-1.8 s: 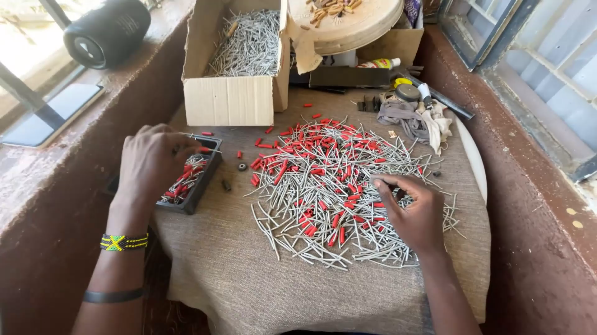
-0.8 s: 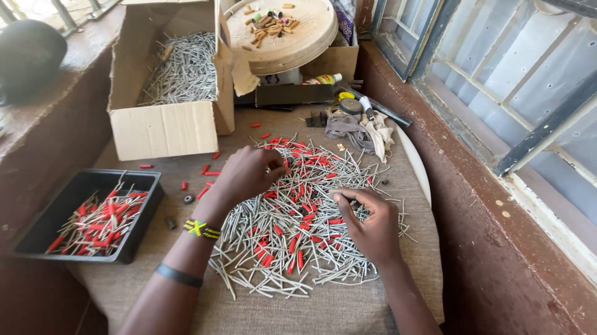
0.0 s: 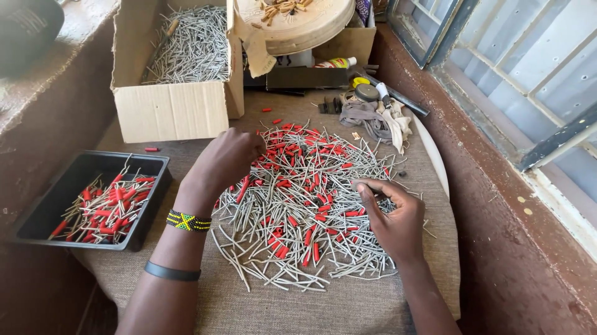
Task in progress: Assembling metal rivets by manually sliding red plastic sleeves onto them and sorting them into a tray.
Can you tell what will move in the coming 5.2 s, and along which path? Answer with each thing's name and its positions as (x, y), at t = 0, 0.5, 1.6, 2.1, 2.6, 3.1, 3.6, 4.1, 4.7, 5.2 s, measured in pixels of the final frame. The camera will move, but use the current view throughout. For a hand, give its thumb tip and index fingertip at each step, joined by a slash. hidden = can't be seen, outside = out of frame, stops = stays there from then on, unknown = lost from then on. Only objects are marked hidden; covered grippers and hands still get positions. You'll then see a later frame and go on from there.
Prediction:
red plastic sleeve: hidden hidden hidden (324, 164) (336, 165) (338, 179) (335, 178) (339, 174) (342, 170) (342, 167)
grey metal pin: hidden hidden hidden hidden hidden hidden (373, 215) (364, 179) (366, 179) (357, 183)
left hand: (254, 153)/(259, 157) (257, 160)/(259, 161) (319, 166)/(313, 157) (327, 168)/(330, 159) (334, 172)/(334, 162) (335, 183)/(337, 175) (332, 184)/(333, 176) (335, 178)/(339, 171) (339, 177)/(341, 167) (345, 173)/(353, 165)
right hand: (359, 188)/(352, 183) (353, 193)/(347, 189) (342, 205)/(341, 198) (377, 183)/(372, 167) (387, 182)/(405, 156) (367, 195)/(358, 190) (374, 219)/(367, 215) (379, 191)/(374, 182) (378, 189)/(370, 178) (365, 193)/(360, 181)

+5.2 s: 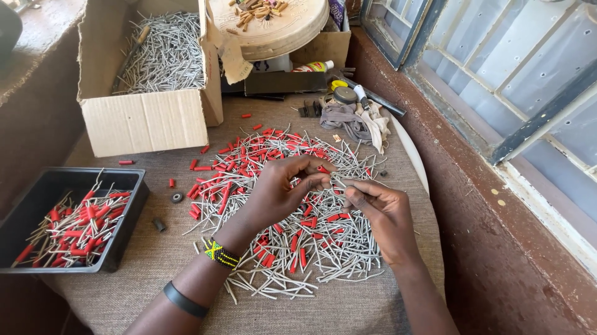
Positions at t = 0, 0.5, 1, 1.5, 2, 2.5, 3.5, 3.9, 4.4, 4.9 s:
red plastic sleeve: (324, 170) (323, 175) (297, 147) (330, 176) (334, 177) (334, 184) (334, 191) (335, 194) (334, 193) (329, 185)
grey metal pin: (340, 184) (335, 192) (335, 193) (375, 181) (375, 184) (359, 191) (339, 195) (331, 191) (329, 187) (326, 182)
left hand: (327, 175)/(334, 168) (324, 180)/(338, 180) (288, 142)/(302, 149) (330, 182)/(337, 168) (332, 181)/(342, 175) (338, 188)/(346, 182) (341, 198)/(344, 196) (342, 204)/(339, 208) (335, 201)/(338, 204) (330, 190)/(342, 189)
right hand: (348, 194)/(343, 182) (343, 197)/(333, 190) (343, 200)/(333, 190) (360, 188)/(360, 177) (364, 186)/(366, 178) (344, 196)/(346, 186) (346, 207)/(336, 203) (344, 211)/(332, 218) (340, 215)/(327, 208) (349, 204)/(336, 198)

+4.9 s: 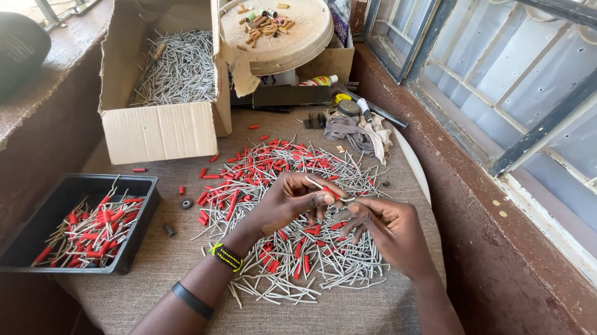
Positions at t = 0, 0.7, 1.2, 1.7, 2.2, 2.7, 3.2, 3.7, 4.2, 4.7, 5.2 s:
red plastic sleeve: (331, 194) (304, 171) (78, 209) hidden hidden hidden hidden hidden hidden hidden hidden
grey metal pin: (328, 191) (290, 163) (70, 210) hidden hidden hidden hidden hidden hidden hidden hidden
grey metal pin: hidden hidden hidden hidden hidden hidden hidden (334, 202) (363, 189) (348, 198) (348, 199)
left hand: (332, 198)/(344, 197) (306, 178)/(313, 174) (71, 216)/(86, 208) (38, 259)/(65, 249) (197, 226)/(222, 226) (299, 209)/(310, 207) (294, 219)/(297, 215) (327, 199)/(322, 198) (324, 231)/(330, 226) (329, 200)/(332, 193) (330, 193)/(334, 185)
right hand: (351, 212)/(339, 206) (348, 201)/(339, 198) (329, 217)/(318, 221) (333, 222)/(325, 212) (339, 208)/(331, 213) (353, 197)/(344, 201) (349, 200)/(341, 205) (347, 204)/(339, 205) (379, 189)/(378, 190) (360, 201)/(366, 205) (362, 203)/(365, 207)

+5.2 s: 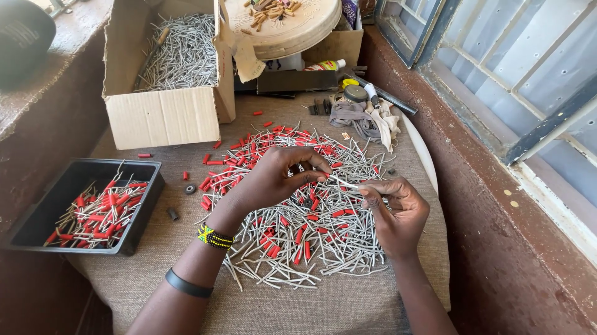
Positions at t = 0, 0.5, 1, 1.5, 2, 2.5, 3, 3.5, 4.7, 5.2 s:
grey metal pin: (348, 184) (348, 182) (350, 180) (349, 182) (353, 182) (348, 186) (339, 186) (328, 182) hidden hidden
red plastic sleeve: (326, 175) (328, 175) (330, 177) (333, 170) (335, 171) (336, 178) (338, 185) (331, 183) hidden hidden
left hand: (329, 177)/(333, 170) (329, 175)/(333, 170) (332, 179)/(335, 171) (336, 169)/(339, 166) (339, 178)/(339, 171) (342, 181)/(346, 172) (345, 191)/(348, 183) (336, 189)/(338, 181) (292, 209)/(301, 209) (287, 224)/(301, 216)
right hand: (362, 189)/(366, 192) (364, 186)/(370, 188) (362, 186)/(369, 185) (357, 192)/(360, 189) (361, 194)/(357, 184) (357, 191)/(350, 194) (349, 194)/(342, 206) (374, 185)/(346, 221) (335, 202)/(328, 212) (357, 206)/(342, 200)

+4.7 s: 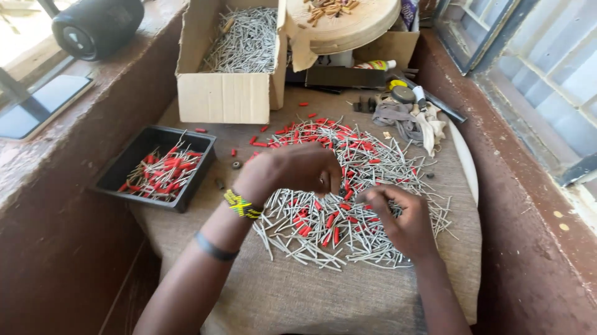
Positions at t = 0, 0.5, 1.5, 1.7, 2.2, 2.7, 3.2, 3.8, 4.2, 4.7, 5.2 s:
red plastic sleeve: hidden hidden hidden hidden (340, 180) (352, 161) (359, 167) (359, 171) (362, 170) (364, 174) (364, 176)
left hand: (325, 193)/(334, 194) (318, 207)/(332, 202) (333, 188)/(340, 185) (333, 189)/(337, 186) (339, 181)/(348, 178) (355, 162)/(359, 159) (360, 169)/(363, 164) (361, 173)/(365, 166) (362, 172)/(367, 164) (364, 180)/(365, 172) (363, 181)/(359, 176)
right hand: (368, 192)/(359, 201) (389, 200)/(374, 192) (358, 210)/(357, 199) (360, 206)/(356, 204) (351, 201)/(351, 198) (375, 176)/(368, 173) (375, 182)/(365, 172) (380, 180)/(375, 173) (381, 181)/(384, 172) (376, 185)/(379, 175) (377, 186)/(376, 177)

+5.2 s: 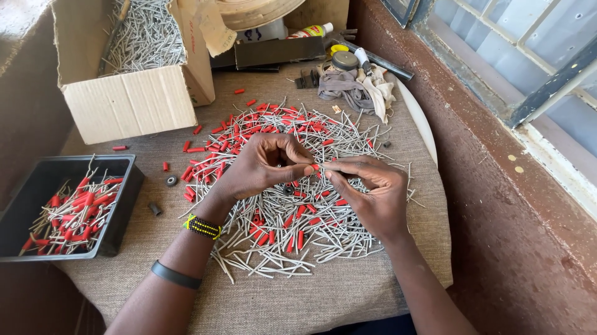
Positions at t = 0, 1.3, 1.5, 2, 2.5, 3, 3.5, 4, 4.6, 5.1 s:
red plastic sleeve: (314, 167) (323, 159) (316, 152) (324, 158) (324, 156) (328, 162) (327, 161) (76, 222) hidden hidden
grey metal pin: (325, 171) (336, 162) (332, 154) (338, 160) (338, 160) (335, 165) (329, 161) (63, 224) hidden hidden
left hand: (314, 173)/(310, 167) (319, 165)/(326, 158) (312, 156)/(320, 148) (325, 167)/(328, 155) (324, 162)/(328, 153) (330, 162)/(334, 155) (324, 163)/(327, 157) (74, 223)/(67, 225) (292, 188)/(293, 180) (297, 178)/(297, 175)
right hand: (330, 175)/(326, 166) (359, 154)/(347, 150) (357, 156)/(350, 147) (342, 164)/(341, 159) (343, 159)/(342, 155) (340, 165)/(337, 166) (339, 164)/(339, 159) (332, 170)/(327, 171) (350, 160)/(343, 159) (313, 201)/(301, 189)

